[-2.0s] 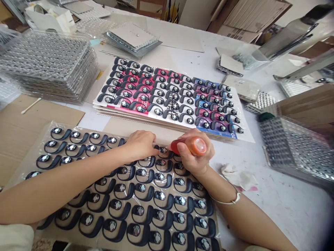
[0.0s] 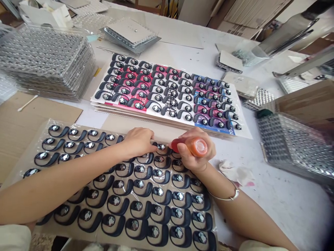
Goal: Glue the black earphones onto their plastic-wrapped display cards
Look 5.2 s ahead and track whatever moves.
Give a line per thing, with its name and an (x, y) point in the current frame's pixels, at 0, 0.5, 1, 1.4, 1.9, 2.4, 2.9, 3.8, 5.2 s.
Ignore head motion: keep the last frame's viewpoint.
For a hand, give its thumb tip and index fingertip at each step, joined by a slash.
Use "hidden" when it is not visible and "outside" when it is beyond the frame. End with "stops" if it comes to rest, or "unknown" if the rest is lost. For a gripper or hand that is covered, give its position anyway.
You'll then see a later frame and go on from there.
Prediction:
orange glue bottle with red cap: (191, 146) (190, 148) (189, 150) (190, 150) (188, 152) (188, 152) (187, 152) (224, 149) (208, 148)
right hand: (176, 144)/(183, 139) (175, 144)/(182, 140) (174, 146)/(181, 142) (174, 147)/(181, 142) (173, 148)/(179, 143) (174, 149)/(179, 143) (173, 149)/(178, 143) (209, 143)/(212, 140) (192, 143)/(199, 141)

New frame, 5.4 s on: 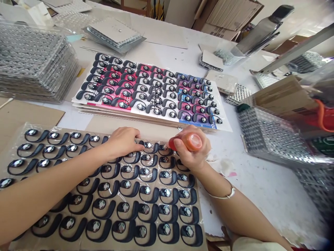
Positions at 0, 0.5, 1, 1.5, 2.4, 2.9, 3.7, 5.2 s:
orange glue bottle with red cap: (187, 142) (188, 141) (189, 141) (196, 143) (190, 144) (188, 143) (190, 144) (189, 147)
right hand: (173, 139)/(180, 138) (176, 136)/(182, 136) (175, 137)/(183, 137) (182, 139)/(189, 137) (176, 140)/(183, 138) (174, 140)/(182, 141) (175, 142)/(183, 142) (175, 143)/(181, 144)

